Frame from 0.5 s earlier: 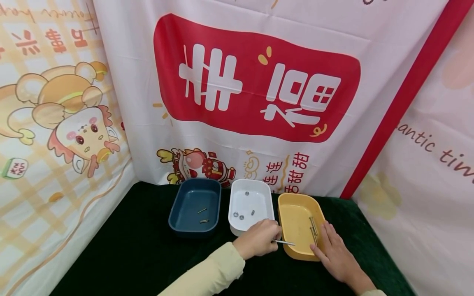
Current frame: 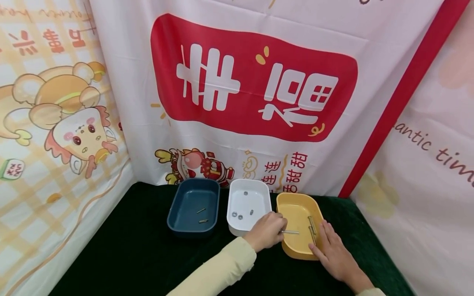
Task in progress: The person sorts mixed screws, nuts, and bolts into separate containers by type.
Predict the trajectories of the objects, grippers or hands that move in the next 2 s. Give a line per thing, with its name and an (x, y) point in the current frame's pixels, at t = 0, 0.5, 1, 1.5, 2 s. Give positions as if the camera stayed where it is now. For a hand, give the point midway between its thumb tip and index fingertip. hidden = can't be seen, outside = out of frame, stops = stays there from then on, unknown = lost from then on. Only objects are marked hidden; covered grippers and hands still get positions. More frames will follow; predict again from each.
long silver bolt: (290, 232) (299, 233) (303, 225) stops
left hand: (278, 233) (288, 225) (274, 218) (246, 224) (208, 227)

